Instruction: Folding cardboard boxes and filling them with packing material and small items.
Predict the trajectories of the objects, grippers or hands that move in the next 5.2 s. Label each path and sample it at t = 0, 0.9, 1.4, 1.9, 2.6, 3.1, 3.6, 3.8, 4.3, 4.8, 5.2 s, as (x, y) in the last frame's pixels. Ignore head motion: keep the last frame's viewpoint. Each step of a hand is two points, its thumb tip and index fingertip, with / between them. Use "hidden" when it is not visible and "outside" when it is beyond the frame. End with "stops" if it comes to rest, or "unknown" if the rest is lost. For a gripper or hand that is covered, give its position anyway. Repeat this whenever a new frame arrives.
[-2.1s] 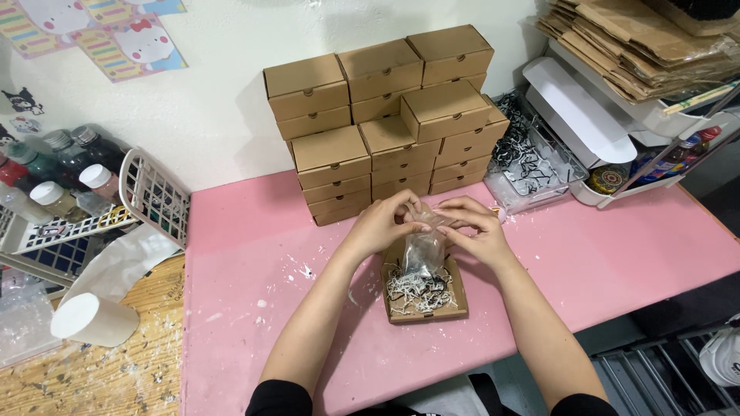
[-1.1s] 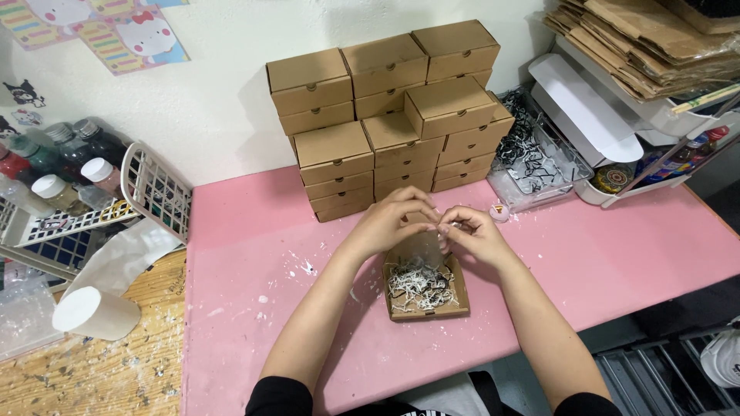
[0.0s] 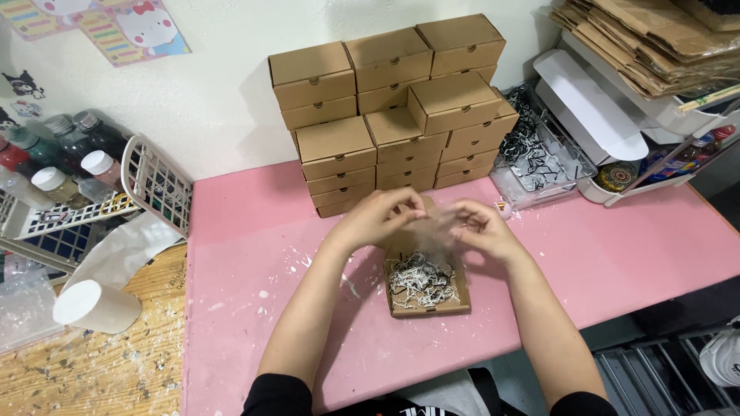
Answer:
small clear plastic bag: (432, 231) (415, 233) (423, 246) (439, 256) (433, 251) (432, 210) (425, 266) (424, 276) (423, 284) (431, 291) (426, 285)
small round pink trinket: (503, 209) (501, 213) (472, 199) (449, 213) (432, 266) (450, 217) (445, 265) (440, 275) (436, 283) (446, 289) (441, 285)
left hand: (421, 219)/(421, 213) (395, 205)/(391, 209) (411, 224)/(409, 223) (437, 243)/(434, 237) (436, 238)/(435, 230) (410, 206)/(400, 193) (386, 257)/(383, 232) (405, 312)/(383, 240) (412, 322)/(389, 252) (421, 326)/(397, 263) (420, 319)/(391, 257)
right hand: (453, 234)/(447, 217) (490, 223)/(505, 203) (468, 216)/(473, 189) (455, 227)/(453, 197) (459, 229)/(448, 215) (457, 222)/(449, 210) (459, 260)/(450, 240) (450, 273)/(440, 253) (449, 256)/(449, 239) (463, 259)/(449, 267) (457, 255)/(482, 225)

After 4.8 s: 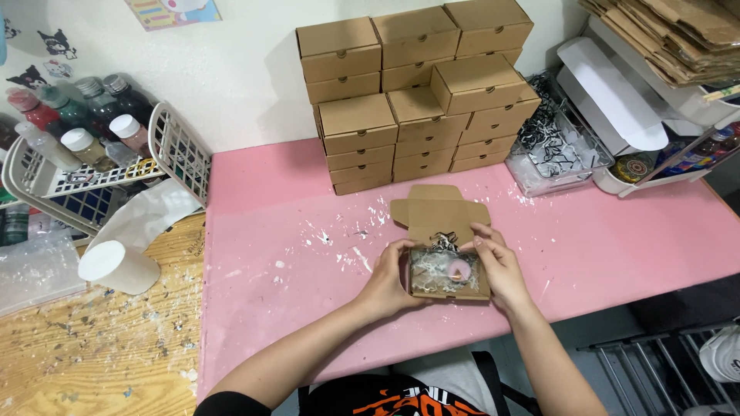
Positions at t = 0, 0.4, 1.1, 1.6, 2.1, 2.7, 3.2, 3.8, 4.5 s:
small brown cardboard box: (447, 266) (446, 260) (426, 238) (427, 238) (426, 236) (426, 236) (425, 237) (431, 233) (390, 110)
small clear plastic bag: (443, 272) (439, 265) (419, 238) (424, 247) hidden hidden hidden hidden hidden
small round pink trinket: (458, 270) (454, 266) (433, 240) hidden hidden hidden hidden hidden hidden
left hand: (431, 304)/(410, 243) (431, 298)/(405, 236) (412, 265)/(390, 216) (415, 265)/(386, 222) (410, 263)/(387, 226) (404, 249)/(392, 219) (395, 245)/(397, 227) (417, 265)/(389, 211) (388, 138)/(336, 95)
right hand: (475, 243)/(461, 250) (471, 238)/(497, 210) (449, 251)/(454, 218) (462, 237)/(460, 215) (458, 249)/(453, 220) (446, 249)/(447, 228) (448, 250)/(446, 234) (464, 239)/(467, 218) (495, 108)/(511, 72)

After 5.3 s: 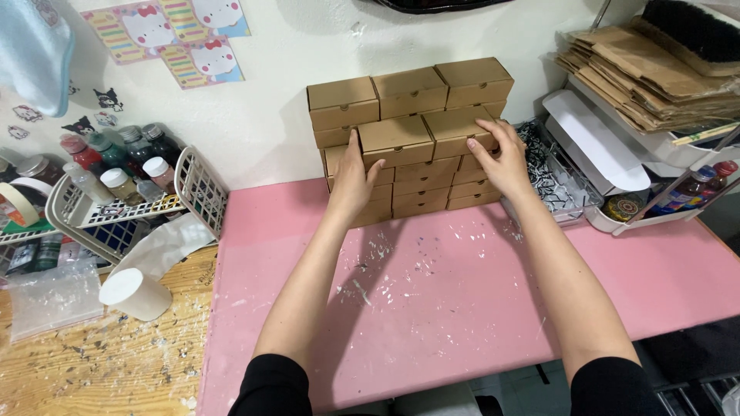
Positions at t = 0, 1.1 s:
left hand: (382, 161)/(349, 129) (316, 160)/(316, 131)
right hand: (469, 143)/(479, 122) (528, 135)/(526, 110)

